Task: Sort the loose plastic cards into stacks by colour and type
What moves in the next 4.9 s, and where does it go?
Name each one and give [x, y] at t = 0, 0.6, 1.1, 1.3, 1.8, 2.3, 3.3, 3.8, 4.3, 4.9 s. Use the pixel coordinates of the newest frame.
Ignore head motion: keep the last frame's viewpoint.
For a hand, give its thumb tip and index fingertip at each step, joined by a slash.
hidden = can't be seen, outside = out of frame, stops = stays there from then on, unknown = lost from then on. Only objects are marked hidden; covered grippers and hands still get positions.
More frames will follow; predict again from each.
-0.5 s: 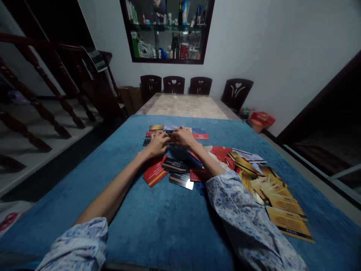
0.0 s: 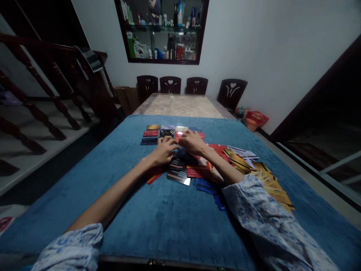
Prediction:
dark red plastic card: [196, 172] [199, 172] [194, 164] [191, 162] [191, 161] [189, 156] [186, 151] [186, 149] [180, 146] [177, 149]
left hand: [175, 153]/[180, 151] [195, 173]/[200, 171] [191, 171]/[194, 167] [189, 168]/[191, 163] [189, 165]/[189, 164] [186, 158]/[188, 159] [178, 153]/[183, 151] [178, 153]/[183, 151] [178, 147]/[181, 143] [167, 146]/[167, 147]
right hand: [180, 143]/[179, 145] [192, 153]/[192, 154] [193, 159]/[191, 157] [194, 163]/[192, 161] [196, 165]/[192, 160] [193, 159]/[192, 159] [195, 154]/[193, 151] [193, 148]/[192, 148] [184, 145]/[181, 145] [182, 150]/[178, 148]

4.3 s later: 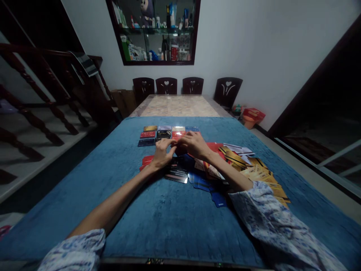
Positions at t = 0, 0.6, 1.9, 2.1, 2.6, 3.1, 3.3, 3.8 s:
dark red plastic card: [177, 146] [174, 149] [171, 149] [172, 149] [172, 148] [172, 149] [171, 149] [165, 145]
left hand: [174, 147]/[177, 143] [164, 147]/[164, 147] [164, 152]/[170, 144] [165, 153]/[170, 143] [166, 153]/[169, 144] [166, 153]/[169, 144] [165, 153]/[168, 145] [159, 150]/[161, 143]
right hand: [180, 144]/[177, 145] [179, 150]/[175, 148] [176, 154]/[173, 143] [177, 154]/[174, 143] [177, 153]/[175, 143] [178, 154]/[177, 145] [177, 154]/[177, 147] [171, 151]/[173, 146]

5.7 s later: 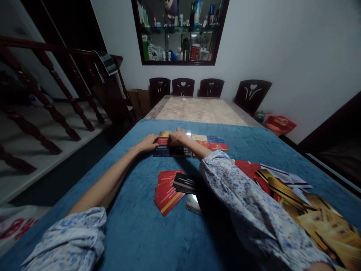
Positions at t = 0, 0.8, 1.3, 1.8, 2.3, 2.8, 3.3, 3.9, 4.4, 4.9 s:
right hand: [170, 145]/[171, 141] [170, 146]/[170, 142] [168, 145]/[167, 141] [169, 144]/[168, 141] [174, 148]/[171, 148] [182, 158]/[180, 159] [192, 173]/[189, 173] [192, 189]/[188, 181] [192, 194]/[185, 180] [193, 189]/[188, 181]

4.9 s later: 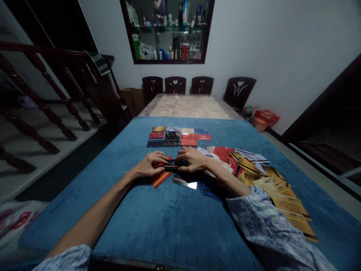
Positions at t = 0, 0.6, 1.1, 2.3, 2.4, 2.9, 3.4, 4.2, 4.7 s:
black plastic card: [172, 163] [171, 160] [171, 155] [171, 154] [171, 154] [171, 146] [171, 139] stops
left hand: [163, 168]/[169, 165] [161, 160]/[167, 161] [161, 158]/[165, 154] [164, 160]/[167, 148] [164, 160]/[168, 148] [163, 152]/[168, 142] [163, 145]/[168, 137] [165, 146]/[168, 140] [164, 146]/[168, 141]
right hand: [179, 170]/[175, 165] [180, 159]/[176, 161] [179, 155]/[174, 150] [178, 159]/[174, 147] [178, 159]/[175, 147] [176, 153]/[176, 142] [176, 146]/[176, 137] [177, 147]/[175, 140] [176, 146]/[175, 141]

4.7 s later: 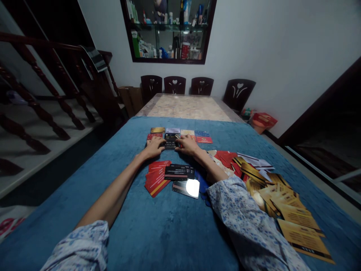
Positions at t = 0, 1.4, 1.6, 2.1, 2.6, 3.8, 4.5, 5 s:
left hand: [163, 148]/[167, 143] [165, 147]/[168, 143] [165, 145]/[168, 143] [164, 145]/[167, 146] [163, 153]/[167, 154] [153, 170]/[154, 165] stops
right hand: [176, 149]/[174, 143] [175, 149]/[173, 142] [175, 147]/[173, 141] [175, 142]/[173, 143] [171, 147]/[170, 147] [159, 170]/[158, 166] [156, 170]/[156, 166] [156, 171]/[156, 164]

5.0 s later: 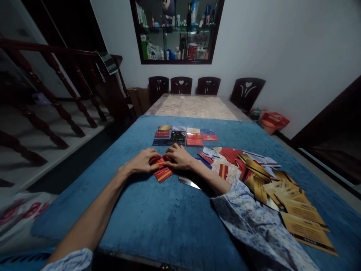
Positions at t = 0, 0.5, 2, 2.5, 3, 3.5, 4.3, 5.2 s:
red card with gold stripe: [161, 161] [160, 161] [161, 152] [161, 152] [161, 150] [170, 147] [189, 140] [193, 140]
left hand: [161, 165]/[162, 161] [158, 164]/[159, 163] [155, 157]/[159, 148] [155, 157]/[159, 146] [156, 155]/[159, 144] [164, 151]/[167, 142] [183, 144]/[186, 138] [187, 144]/[189, 141]
right hand: [163, 165]/[163, 159] [163, 165]/[163, 160] [170, 153]/[164, 145] [168, 156]/[165, 144] [170, 155]/[167, 143] [178, 151]/[175, 142] [197, 144]/[195, 140] [199, 146]/[198, 140]

